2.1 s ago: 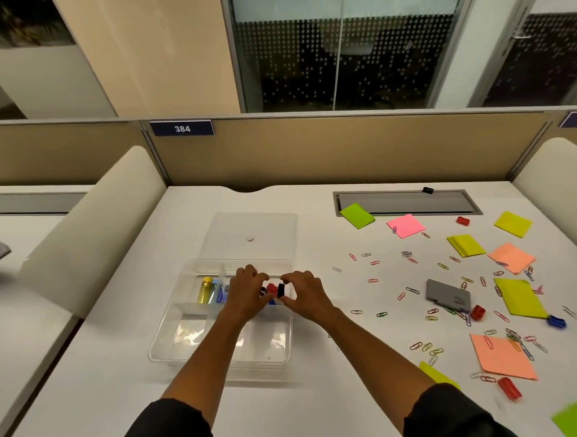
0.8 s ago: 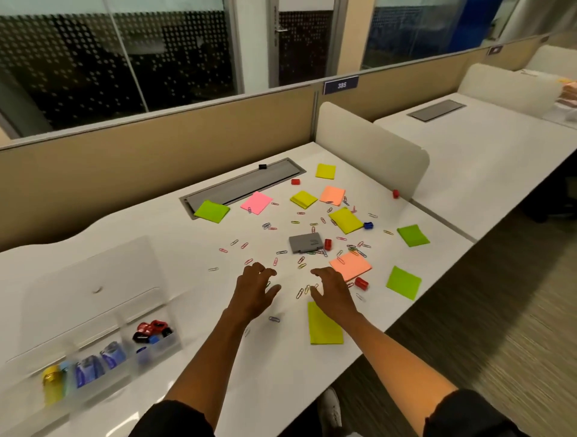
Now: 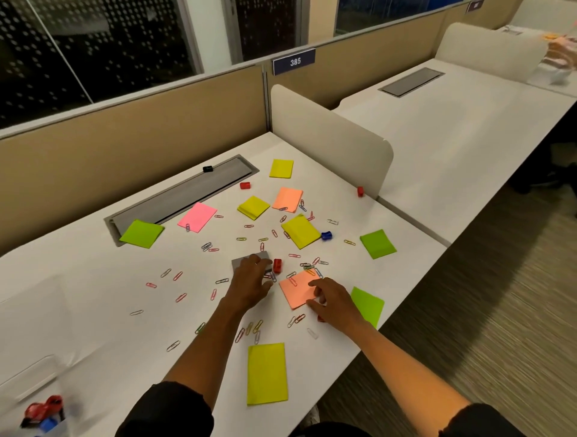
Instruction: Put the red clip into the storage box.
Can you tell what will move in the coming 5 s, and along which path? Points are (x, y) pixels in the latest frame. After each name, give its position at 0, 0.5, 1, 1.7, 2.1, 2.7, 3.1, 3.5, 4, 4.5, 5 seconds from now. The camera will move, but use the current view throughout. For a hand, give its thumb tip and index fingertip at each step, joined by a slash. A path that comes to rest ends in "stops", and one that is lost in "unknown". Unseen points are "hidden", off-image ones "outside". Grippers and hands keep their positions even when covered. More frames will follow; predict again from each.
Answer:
red clip: (277, 266) (279, 263) (265, 264) (123, 338) (23, 408) (12, 427) hidden hidden hidden hidden hidden
red clip: (321, 318) (323, 314) (311, 284) (169, 319) (67, 381) (39, 419) hidden hidden hidden hidden hidden
left hand: (273, 280)/(270, 261) (280, 263)/(285, 254) (275, 273)/(269, 252) (137, 343)/(126, 329) (39, 411)/(24, 398) (24, 422)/(11, 403) (82, 356)/(76, 343) (183, 293)/(177, 281) (249, 262)/(247, 257) (305, 248)/(300, 238) (326, 237)/(324, 223)
right hand: (309, 303)/(309, 285) (311, 324)/(310, 293) (298, 298)/(303, 276) (157, 339)/(163, 322) (52, 405)/(57, 382) (31, 405)/(30, 386) (130, 320)/(130, 309) (226, 267)/(226, 257) (315, 246)/(314, 235) (346, 230)/(345, 220) (357, 209)/(359, 196)

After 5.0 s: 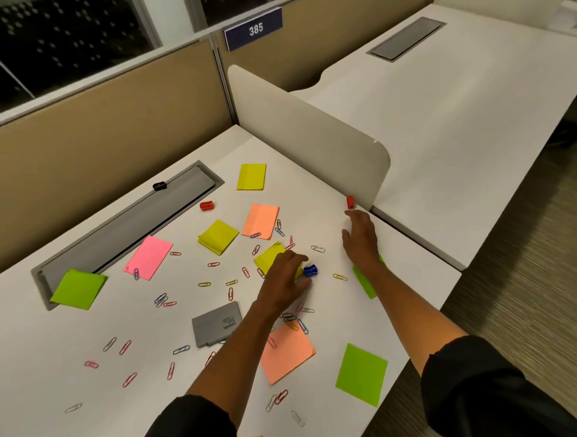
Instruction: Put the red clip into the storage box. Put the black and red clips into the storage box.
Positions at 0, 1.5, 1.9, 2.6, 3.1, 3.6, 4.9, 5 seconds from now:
blue clip: (310, 270) (258, 289) (186, 338) outside outside outside hidden hidden
red clip: (351, 202) (308, 260) (215, 316) outside outside outside hidden hidden
left hand: (309, 278)/(306, 257) (260, 298)/(262, 286) (187, 349)/(186, 334) outside outside outside (177, 248)/(170, 237) (175, 237)/(166, 227)
right hand: (347, 230)/(348, 212) (305, 275)/(306, 256) (216, 335)/(212, 309) outside outside outside (206, 209)/(206, 193) (204, 210)/(206, 191)

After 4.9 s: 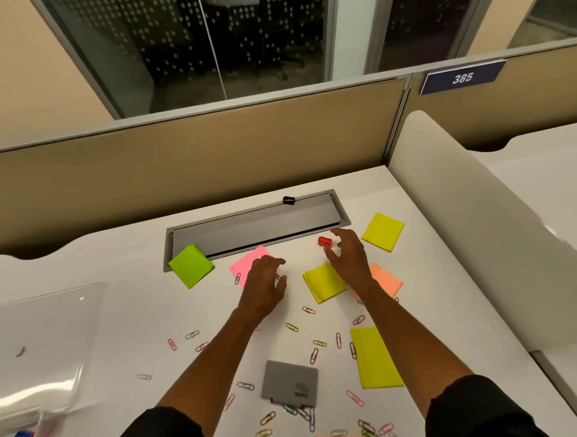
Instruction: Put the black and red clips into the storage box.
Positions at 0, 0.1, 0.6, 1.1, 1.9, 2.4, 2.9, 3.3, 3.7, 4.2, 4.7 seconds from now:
red clip: (325, 241) (325, 241) (326, 242) (326, 241) (328, 264) (283, 311) (126, 386) outside outside hidden hidden
black clip: (288, 200) (288, 200) (288, 200) (291, 203) (286, 254) (239, 335) (66, 408) outside outside hidden hidden
left hand: (284, 277)/(282, 262) (286, 263)/(282, 249) (287, 213)/(283, 195) (294, 205)/(288, 199) (290, 258)/(283, 252) (247, 340)/(240, 333) (69, 418)/(62, 414) outside outside outside outside
right hand: (326, 249)/(333, 231) (322, 247)/(331, 228) (321, 244)/(328, 237) (321, 244)/(327, 236) (322, 268)/(326, 260) (272, 318)/(277, 307) (117, 398)/(123, 383) outside outside outside outside

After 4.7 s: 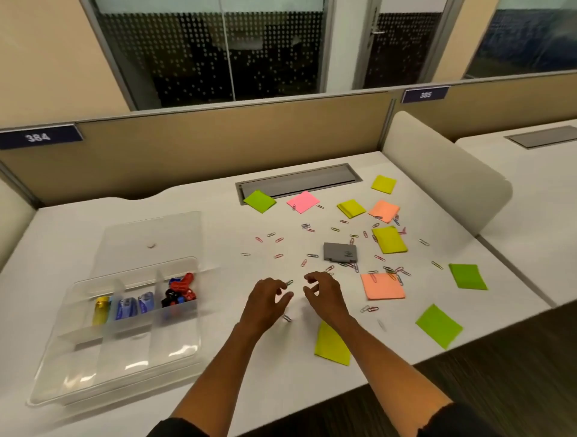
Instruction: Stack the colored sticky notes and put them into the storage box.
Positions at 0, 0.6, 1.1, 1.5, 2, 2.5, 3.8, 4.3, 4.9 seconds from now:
large yellow sticky note pad: (332, 344) (332, 344) (345, 338) (344, 328) (349, 319) (357, 308) (313, 313) (302, 316) (284, 309)
green sticky note pad: (439, 326) (439, 326) (439, 326) (437, 322) (425, 320) (375, 297) (313, 295) (303, 297) (286, 291)
large orange sticky note pad: (383, 286) (383, 286) (383, 286) (383, 286) (383, 286) (383, 286) (383, 286) (361, 284) (349, 286)
left hand: (291, 295)/(285, 290) (348, 338)/(320, 324) (334, 331)/(329, 327) (336, 315)/(330, 313) (338, 308)/(331, 301) (354, 291)/(356, 291) (310, 295)/(306, 286) (299, 295)/(293, 287) (280, 290)/(277, 282)
right hand: (307, 288)/(306, 278) (378, 312)/(373, 302) (423, 321)/(441, 302) (423, 328)/(444, 304) (433, 311)/(434, 295) (388, 285)/(386, 278) (387, 295)/(397, 276) (356, 295)/(383, 281) (363, 294)/(380, 285)

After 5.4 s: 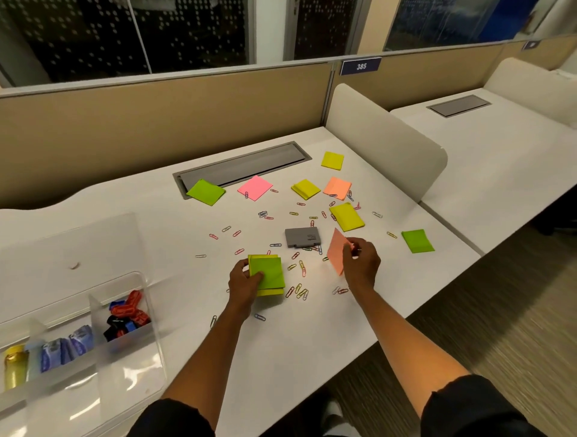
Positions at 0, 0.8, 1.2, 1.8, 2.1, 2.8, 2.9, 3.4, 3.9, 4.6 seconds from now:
large yellow sticky note pad: (269, 292) (327, 241) hidden hidden hidden hidden hidden hidden hidden hidden
green sticky note pad: (267, 273) (322, 224) hidden hidden hidden hidden hidden hidden hidden hidden
large orange sticky note pad: (338, 251) (336, 222) (332, 228) (305, 238) (291, 244) (299, 234) (303, 233) (310, 241) (323, 247) (347, 252)
large yellow sticky note pad: (347, 216) (347, 216) (347, 216) (344, 217) (338, 214) (348, 202) (344, 205) (324, 217) (316, 229) (342, 233)
left hand: (262, 273)/(255, 262) (316, 225)/(313, 217) (346, 209)/(338, 210) (321, 226)/(308, 223) (308, 234)/(291, 231) (311, 224)/(295, 219) (315, 223)/(302, 219) (321, 211)/(311, 214) (322, 221)/(308, 215) (351, 223)/(338, 218)
right hand: (349, 244)/(349, 240) (362, 203)/(356, 202) (356, 204)/(350, 203) (352, 221)/(361, 206) (343, 225)/(358, 204) (368, 204)/(362, 211) (362, 207)/(358, 214) (338, 222)/(341, 210) (366, 213)/(363, 212) (407, 247)/(428, 227)

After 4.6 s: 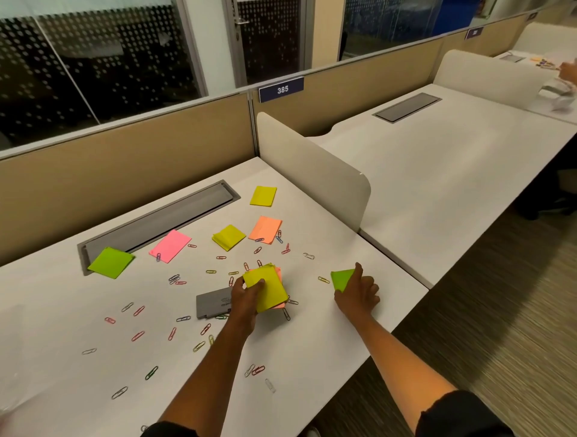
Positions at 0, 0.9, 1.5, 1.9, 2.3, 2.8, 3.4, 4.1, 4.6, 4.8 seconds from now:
large orange sticky note pad: (280, 305) (279, 305) (258, 325) (229, 349) (148, 407) outside outside hidden hidden hidden
large yellow sticky note pad: (266, 287) (264, 289) (249, 324) (217, 351) (124, 419) outside outside outside outside outside
green sticky note pad: (343, 279) (288, 268) (240, 305) (206, 329) (117, 386) outside outside outside outside outside
left hand: (263, 281)/(253, 274) (256, 276)/(252, 272) (235, 306)/(229, 295) (200, 331)/(197, 321) (110, 389)/(110, 381) outside outside outside outside outside
right hand: (339, 294)/(361, 266) (300, 265)/(300, 255) (245, 301)/(251, 295) (212, 322)/(215, 304) (125, 375)/(128, 351) outside outside outside outside outside

